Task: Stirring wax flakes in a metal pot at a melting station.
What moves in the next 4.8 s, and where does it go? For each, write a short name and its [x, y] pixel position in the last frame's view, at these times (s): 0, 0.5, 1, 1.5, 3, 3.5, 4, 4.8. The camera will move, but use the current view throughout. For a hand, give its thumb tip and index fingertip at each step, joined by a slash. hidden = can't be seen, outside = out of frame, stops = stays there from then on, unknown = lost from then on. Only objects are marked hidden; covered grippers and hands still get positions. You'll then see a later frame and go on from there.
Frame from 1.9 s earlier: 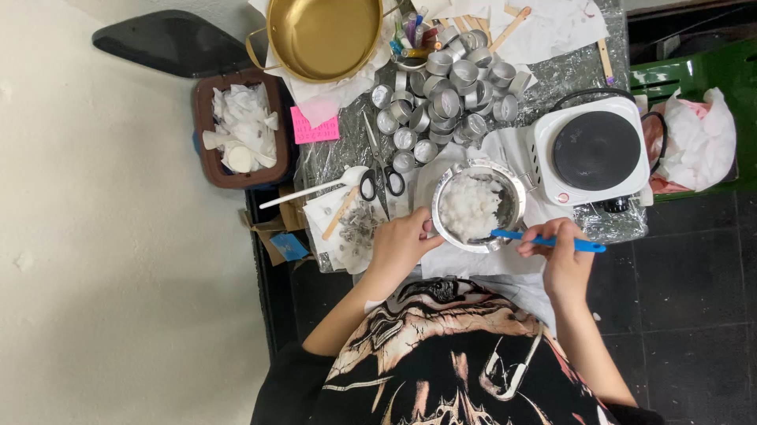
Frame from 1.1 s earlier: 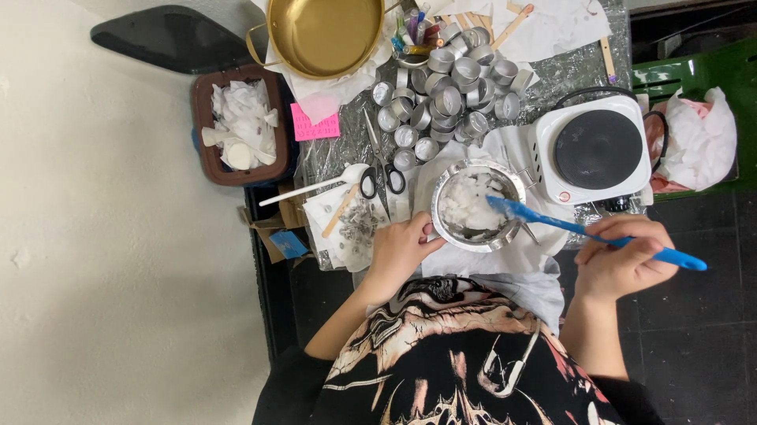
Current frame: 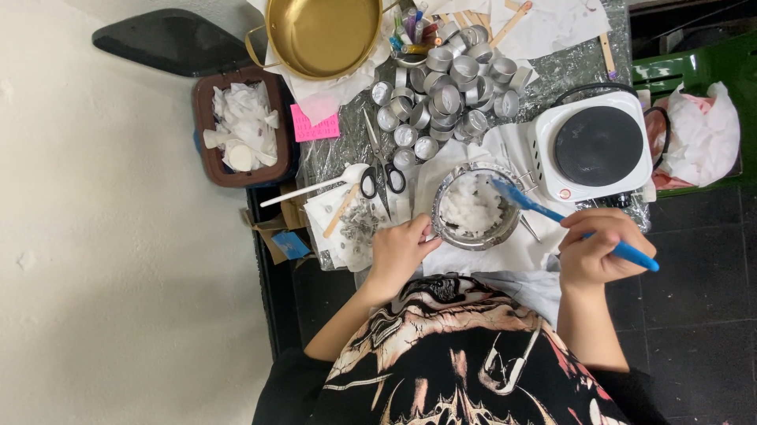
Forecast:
blue silicone spatula: [568, 222] [519, 215] [504, 206] [535, 186] [567, 210] [532, 179] [529, 227] [525, 215]
small steel pot of wax flakes: [475, 207] [484, 210] [479, 202] [472, 198] [476, 208] [474, 208] [474, 208] [453, 202]
left hand: [442, 241]/[424, 234] [445, 246]/[430, 231] [457, 245]/[428, 220] [444, 238]/[423, 234] [446, 249]/[430, 243] [442, 245]/[434, 227] [436, 244]/[410, 238] [421, 239]/[394, 228]
right hand: [604, 242]/[570, 230] [524, 215]/[518, 208] [501, 209]/[497, 216] [538, 183]/[536, 185] [615, 188]/[585, 214] [564, 141]/[539, 169] [523, 219]/[529, 231] [528, 188]/[530, 224]

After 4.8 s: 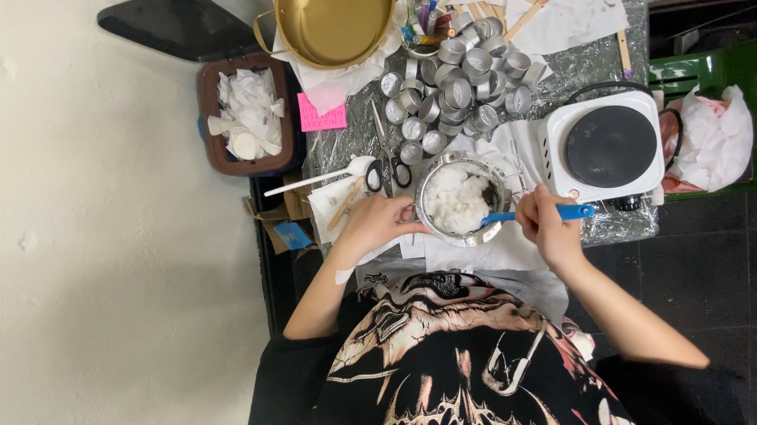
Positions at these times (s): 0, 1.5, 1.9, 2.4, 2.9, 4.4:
blue silicone spatula: [536, 215] [554, 215] [583, 224] [550, 180] [514, 165] [505, 220]
small steel pot of wax flakes: [462, 198] [474, 207] [475, 204] [483, 205] [490, 207] [482, 204]
left hand: [429, 235]/[401, 223] [444, 245]/[412, 235] [449, 247]/[419, 232] [459, 251]/[426, 239] [443, 250]/[436, 239] [437, 237]/[424, 227]
right hand: [541, 187]/[540, 224] [581, 203]/[579, 212] [645, 207]/[636, 217] [577, 145]/[585, 143] [523, 145]/[524, 142] [573, 218]/[543, 242]

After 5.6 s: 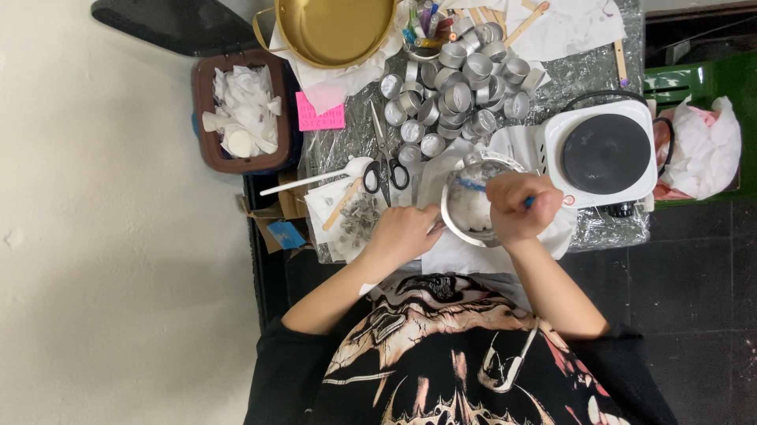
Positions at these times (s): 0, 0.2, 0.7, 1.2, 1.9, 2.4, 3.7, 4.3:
blue silicone spatula: [494, 192] [517, 204] [547, 190] [566, 236] [537, 214] [539, 204] [546, 204] [511, 181]
small steel pot of wax flakes: [486, 198] [487, 199] [483, 195] [492, 201] [480, 207] [475, 207] stops
left hand: [442, 229]/[432, 216] [438, 227]/[430, 211] [449, 227]/[418, 219] [458, 235]/[428, 233] [445, 240]/[412, 236] [437, 239]/[411, 233] [436, 238]/[412, 234] [433, 234]/[405, 229]
right hand: [554, 198]/[523, 212] [599, 211]/[553, 227] [586, 196]/[567, 200] [619, 221]/[581, 235] [600, 184]/[570, 207] [596, 177]/[568, 198] [571, 191]/[572, 192] [515, 201]/[526, 186]

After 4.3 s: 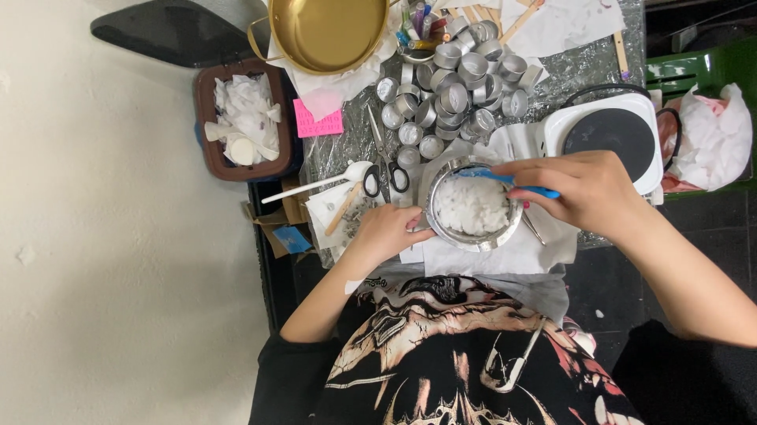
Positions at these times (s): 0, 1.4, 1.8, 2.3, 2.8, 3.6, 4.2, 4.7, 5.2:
blue silicone spatula: [509, 179] [517, 188] [521, 185] [521, 185] [521, 185] [521, 185] [521, 185] [525, 236] [572, 228]
small steel pot of wax flakes: [474, 203] [468, 192] [467, 191] [468, 191] [464, 190] [465, 189] [465, 189] [468, 192] [467, 195]
right hand: [514, 200]/[524, 184] [540, 174]/[534, 163] [538, 216]/[527, 198] [510, 243]/[496, 216] [520, 223]/[516, 209] [532, 224]/[532, 217] [516, 211]/[527, 215] [532, 240]/[528, 229] [596, 244]/[605, 235]

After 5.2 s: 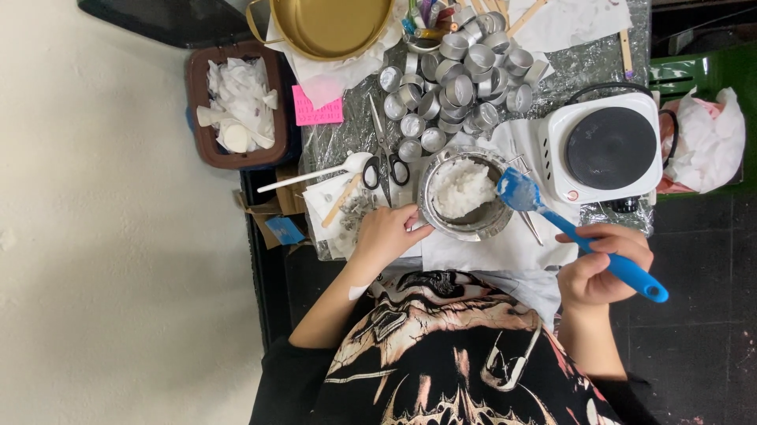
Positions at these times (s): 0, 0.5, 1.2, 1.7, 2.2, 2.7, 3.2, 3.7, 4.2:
blue silicone spatula: [574, 231] [541, 223] [583, 219] [547, 185] [538, 183] [549, 204] [518, 162] [539, 178] [558, 181]
small steel pot of wax flakes: [466, 194] [468, 195] [470, 195] [474, 195] [474, 200] [475, 201] [476, 199] [476, 200] [481, 204]
left hand: [433, 227]/[406, 229] [432, 228]/[405, 232] [433, 229]/[408, 227] [434, 228]/[410, 224] [431, 227]/[405, 224] [437, 234]/[407, 232] [437, 233]/[407, 230] [436, 233]/[408, 229] [442, 241]/[420, 234]
right hand: [597, 248]/[605, 239] [553, 235]/[556, 230] [656, 227]/[622, 217] [582, 169]/[567, 177] [534, 175]/[528, 184] [580, 184]/[564, 193] [534, 130]/[540, 130] [551, 159]/[560, 160] [563, 156]/[570, 164]

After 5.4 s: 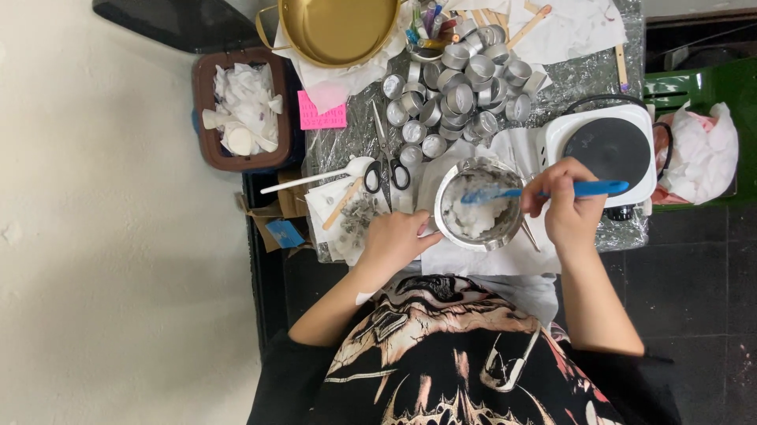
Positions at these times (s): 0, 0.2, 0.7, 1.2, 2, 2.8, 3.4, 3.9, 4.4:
blue silicone spatula: [541, 192] [531, 202] [506, 211] [548, 200] [531, 190] [520, 178] [503, 200] [518, 180] [539, 194]
left hand: [443, 237]/[418, 232] [450, 244]/[429, 233] [436, 239]/[413, 235] [431, 238]/[412, 230] stops
right hand: [564, 182]/[546, 194] [543, 183]/[517, 205] [498, 240]/[498, 219] [549, 173]/[533, 197] [538, 164]/[539, 172] [524, 152]/[540, 158] [506, 177]/[522, 189] [515, 159]/[530, 169] [544, 186]/[555, 186]

